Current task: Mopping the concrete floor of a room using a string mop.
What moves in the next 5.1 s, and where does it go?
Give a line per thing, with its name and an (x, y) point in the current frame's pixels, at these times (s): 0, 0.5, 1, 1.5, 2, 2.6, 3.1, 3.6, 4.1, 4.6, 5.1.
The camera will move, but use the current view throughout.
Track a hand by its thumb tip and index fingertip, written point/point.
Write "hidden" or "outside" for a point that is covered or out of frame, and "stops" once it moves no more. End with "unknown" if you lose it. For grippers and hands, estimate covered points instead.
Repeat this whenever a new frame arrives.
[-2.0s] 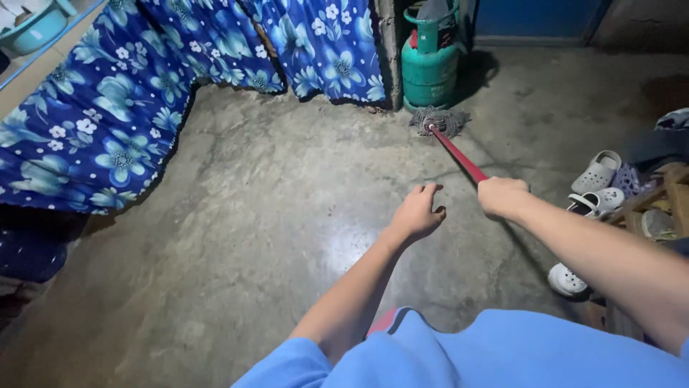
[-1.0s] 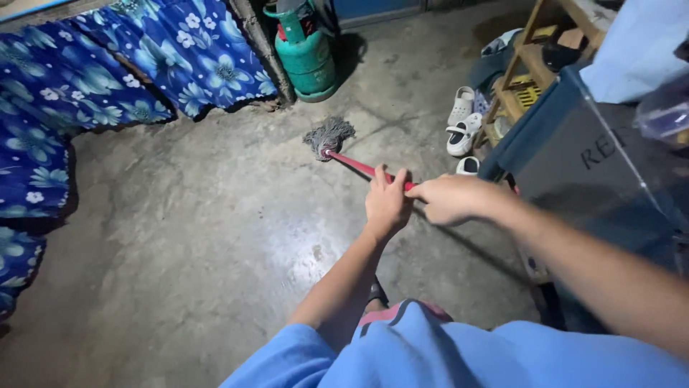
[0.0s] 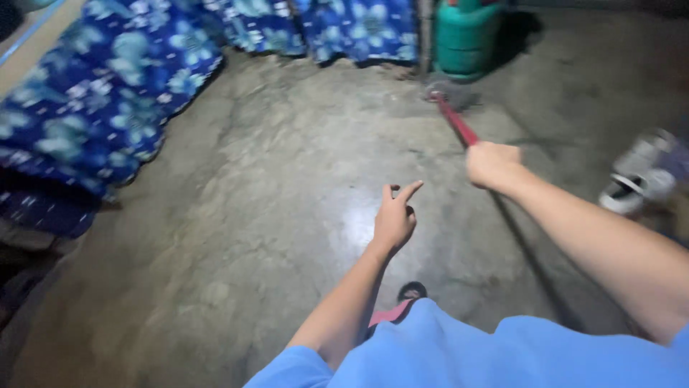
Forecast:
string mop with red handle: (450, 114) (439, 103) (449, 152) (426, 229) (442, 279) (451, 128) (446, 93) (446, 153) (473, 195) (483, 149) (467, 98)
left hand: (407, 214)/(419, 182) (402, 201)/(414, 174) (436, 231)/(440, 196) (479, 306)/(487, 287) (538, 282)/(539, 264) (443, 197)/(445, 161) (431, 172)/(421, 137) (499, 222)/(522, 189) (488, 275)/(501, 262) (489, 221)/(501, 206) (463, 161)/(477, 142)
right hand: (478, 164)/(479, 163) (474, 154)/(476, 147) (502, 233)/(506, 202) (441, 370)/(431, 319) (478, 318)/(486, 345) (413, 177)/(430, 188) (435, 117)/(451, 135) (439, 185)/(453, 213) (440, 276)/(450, 294) (453, 211)/(462, 225) (424, 150)/(431, 147)

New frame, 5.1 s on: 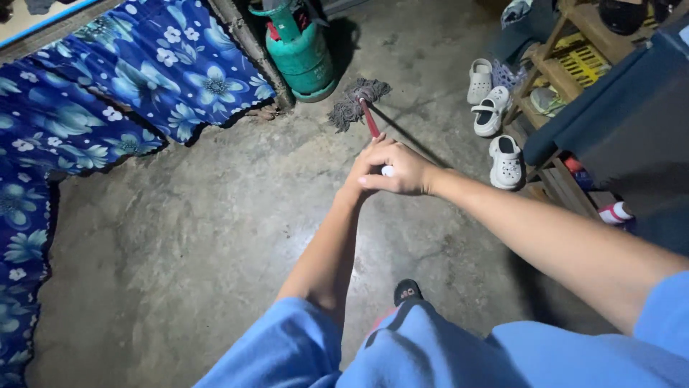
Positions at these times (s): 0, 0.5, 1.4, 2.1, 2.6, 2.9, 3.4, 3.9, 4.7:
string mop with red handle: (366, 112) (383, 132) (546, 263) (482, 149) (450, 109) (476, 129) (611, 244) outside (576, 312)
left hand: (393, 166)/(395, 144) (414, 165)/(419, 154) (570, 329)/(582, 310) (458, 267)/(428, 230) (420, 228)/(399, 196) (463, 220)/(447, 180) outside outside (596, 353)/(605, 328)
right hand: (363, 183)/(366, 176) (378, 187)/(381, 195) outside (498, 216)/(506, 220) (469, 157)/(468, 163) (504, 203)/(502, 209) outside outside outside

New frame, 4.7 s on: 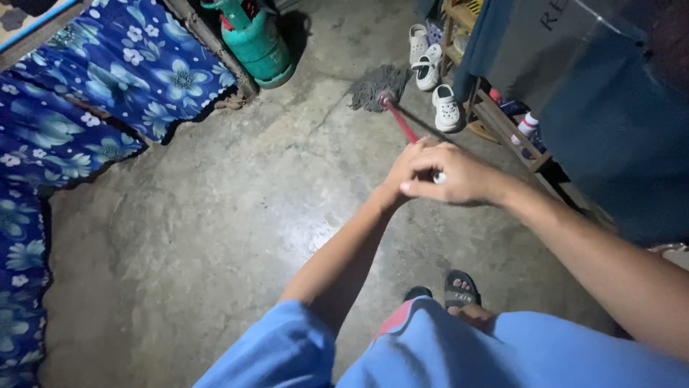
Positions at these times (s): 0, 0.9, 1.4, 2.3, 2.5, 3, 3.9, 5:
string mop with red handle: (394, 112) (384, 160) (438, 222) (556, 318) (506, 251) (412, 148) (380, 143) (525, 335)
left hand: (437, 162)/(443, 147) (443, 221)/(451, 203) (503, 278)/(509, 261) (598, 327)/(599, 306) (550, 291)/(556, 270) (469, 203)/(466, 173) (422, 219)/(396, 183) outside
right hand: (406, 191)/(410, 185) (398, 258)/(416, 259) (485, 342)/(492, 335) outside (552, 381)/(547, 365) (440, 201)/(439, 165) (421, 187)/(426, 193) outside

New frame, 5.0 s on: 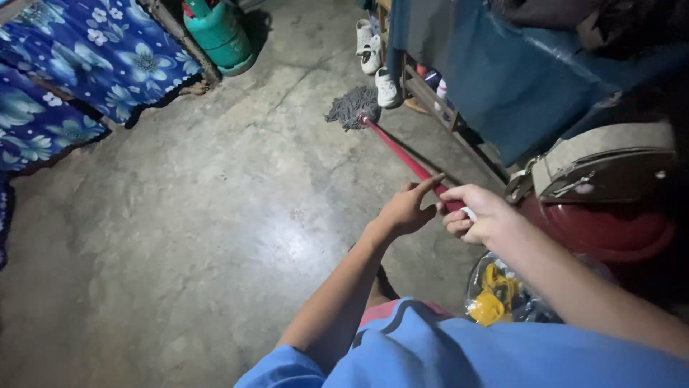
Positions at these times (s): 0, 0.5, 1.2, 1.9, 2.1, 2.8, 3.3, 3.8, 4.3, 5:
string mop with red handle: (388, 140) (355, 83) (338, 46) (337, 90) (351, 113) (385, 161) (338, 164) (258, 208) (257, 220) (334, 138)
left hand: (435, 211)/(440, 174) (368, 178)/(364, 153) (320, 133)/(317, 109) (384, 130)/(371, 97) (403, 147)/(403, 127) (404, 214)/(403, 195) (365, 251)/(341, 208) (312, 252)/(315, 239) (318, 255)/(321, 240) (340, 210)/(337, 185)
right hand: (444, 196)/(445, 202) (388, 106)/(392, 112) (363, 68)/(364, 70) (363, 100)/(362, 110) (381, 152)/(392, 122) (372, 223)/(379, 225) (345, 224)/(351, 226) (219, 264)/(236, 272) (213, 263)/(231, 272) (302, 180)/(310, 185)

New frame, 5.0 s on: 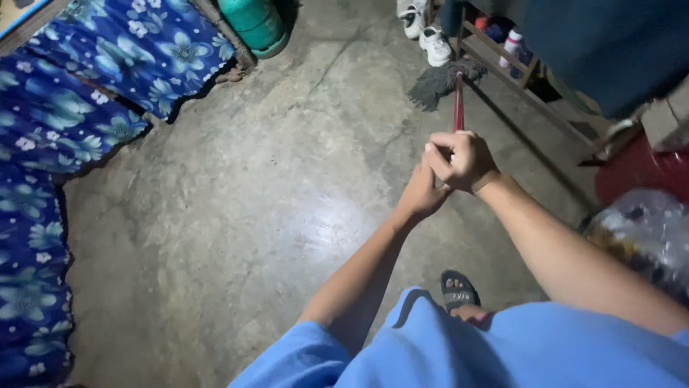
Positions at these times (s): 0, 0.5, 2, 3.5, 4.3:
string mop with red handle: (459, 92) (490, 70) (349, 237) (452, 136) (355, 282)
left hand: (456, 182)/(448, 153) (488, 148)/(478, 126) (361, 296)/(372, 271) (445, 236)/(431, 191) (407, 316)/(422, 279)
right hand: (429, 146)/(435, 152) (463, 146)/(467, 140) (301, 313)/(315, 300) (461, 209)/(463, 214) (368, 313)/(370, 316)

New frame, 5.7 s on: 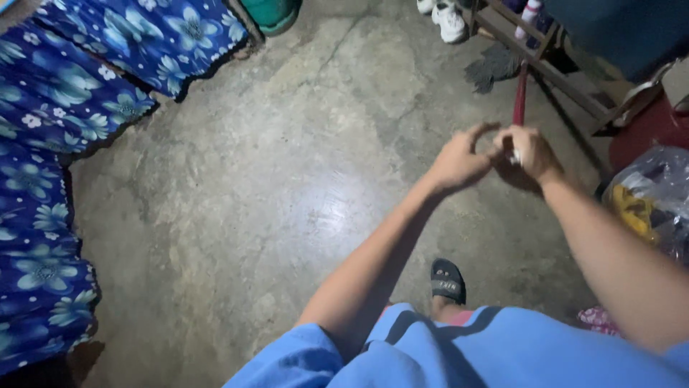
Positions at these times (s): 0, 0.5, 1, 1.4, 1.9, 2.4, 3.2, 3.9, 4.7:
string mop with red handle: (520, 86) (484, 148) (383, 228) (391, 212) (482, 156) (488, 139) (380, 256) (390, 246) (540, 154)
left hand: (499, 152)/(498, 122) (486, 220)/(490, 201) (364, 309)/(392, 291) (383, 287)/(398, 269) (398, 216)/(411, 200) (410, 205)/(421, 191) (358, 285)/(379, 269) (350, 296)/(373, 278) (497, 220)/(507, 211)
right hand: (485, 149)/(499, 147) (454, 215)/(463, 213) (385, 278)/(392, 264) (371, 275)/(389, 274) (463, 206)/(468, 212) (466, 175)/(475, 179) (378, 287)/(385, 297) (401, 283)/(407, 288) (502, 220)/(514, 227)

